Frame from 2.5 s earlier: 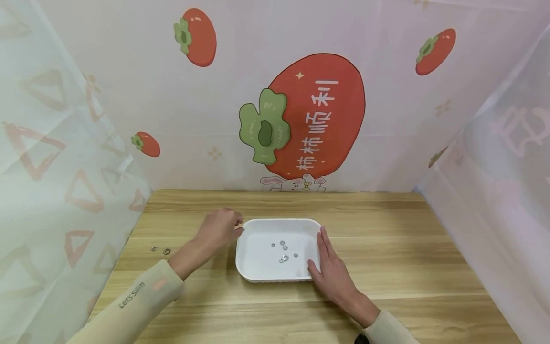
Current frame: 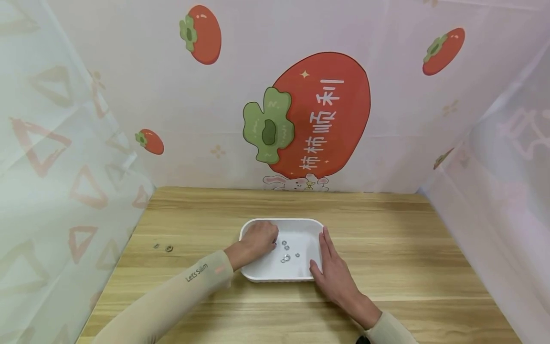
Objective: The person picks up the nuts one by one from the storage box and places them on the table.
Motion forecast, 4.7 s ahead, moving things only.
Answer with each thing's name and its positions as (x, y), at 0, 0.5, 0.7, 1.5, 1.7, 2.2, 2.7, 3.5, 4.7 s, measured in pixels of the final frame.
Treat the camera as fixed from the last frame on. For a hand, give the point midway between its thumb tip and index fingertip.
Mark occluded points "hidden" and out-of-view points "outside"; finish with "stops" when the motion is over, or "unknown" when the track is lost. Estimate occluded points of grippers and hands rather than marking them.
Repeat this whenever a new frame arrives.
small silver nut: (275, 245) (276, 242) (276, 241) (277, 237) (278, 233) (275, 231) (261, 230) (240, 227) (204, 234)
left hand: (269, 246) (269, 247) (268, 247) (272, 240) (273, 237) (271, 235) (258, 233) (236, 231) (199, 236)

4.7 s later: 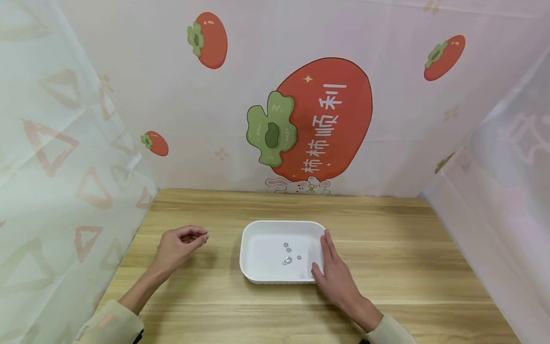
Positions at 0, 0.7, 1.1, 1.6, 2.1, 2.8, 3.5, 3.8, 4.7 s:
small silver nut: (207, 234) (189, 233) (186, 238) (188, 245) hidden hidden hidden hidden (190, 251)
left hand: (202, 237) (183, 236) (179, 242) (181, 248) (181, 253) (181, 253) (200, 238) (214, 231) (254, 233)

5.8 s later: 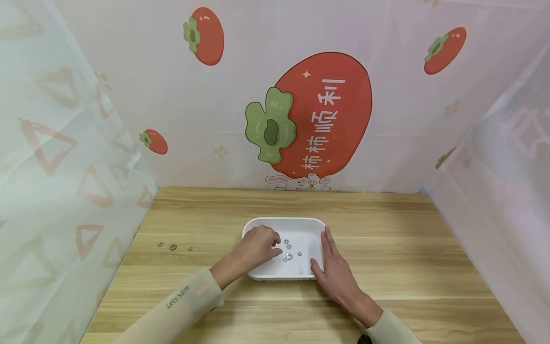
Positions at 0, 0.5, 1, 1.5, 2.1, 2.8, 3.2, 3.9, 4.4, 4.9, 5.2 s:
small silver nut: (284, 260) (284, 260) (284, 260) hidden hidden (284, 258) (282, 250) (274, 243) (271, 246) (260, 238) (252, 233)
left hand: (276, 249) (279, 255) (276, 261) (278, 261) (279, 260) (277, 260) (277, 254) (270, 248) (267, 249) (257, 242) (247, 237)

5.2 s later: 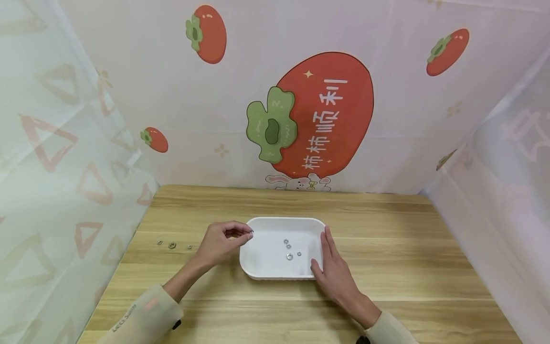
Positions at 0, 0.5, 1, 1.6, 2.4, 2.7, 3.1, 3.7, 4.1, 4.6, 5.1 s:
small silver nut: (252, 232) (235, 229) (225, 227) (208, 230) (199, 232) (198, 236) (196, 242) (196, 247) hidden hidden hidden
left hand: (247, 237) (230, 232) (219, 230) (203, 232) (193, 236) (192, 240) (189, 245) (188, 250) stops

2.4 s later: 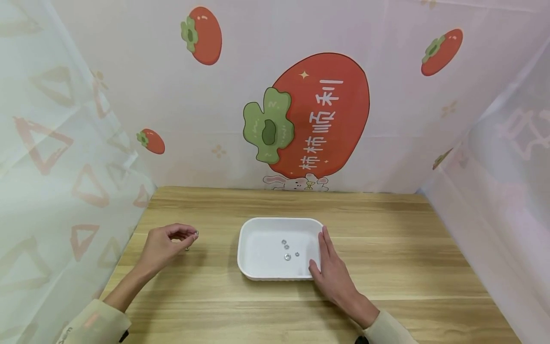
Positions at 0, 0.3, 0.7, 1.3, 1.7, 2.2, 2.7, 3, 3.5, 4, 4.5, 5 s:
small silver nut: (197, 233) (196, 237) (193, 243) (194, 248) hidden hidden hidden hidden (193, 252) (193, 252) hidden hidden
left hand: (191, 237) (190, 241) (187, 246) (186, 252) (186, 255) (187, 255) (187, 254) (187, 254) (195, 239) (220, 225) (255, 220) (272, 232)

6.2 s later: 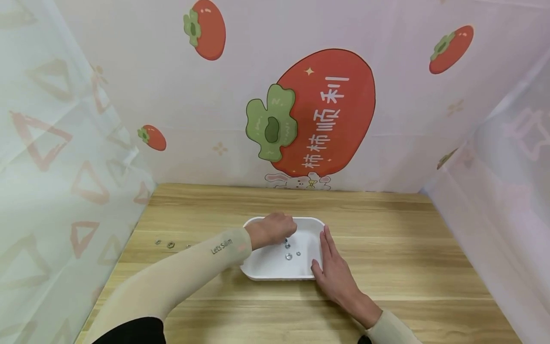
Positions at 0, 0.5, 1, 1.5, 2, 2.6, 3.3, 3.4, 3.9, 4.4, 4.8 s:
medium silver nut: (285, 241) (286, 242) (286, 242) (286, 242) (285, 241) (284, 238) (286, 232) (286, 230) (278, 224) (261, 224) (240, 220)
left hand: (281, 237) (284, 239) (283, 239) (281, 238) (279, 238) (281, 241) (282, 236) (282, 234) (274, 228) (257, 227) (235, 226)

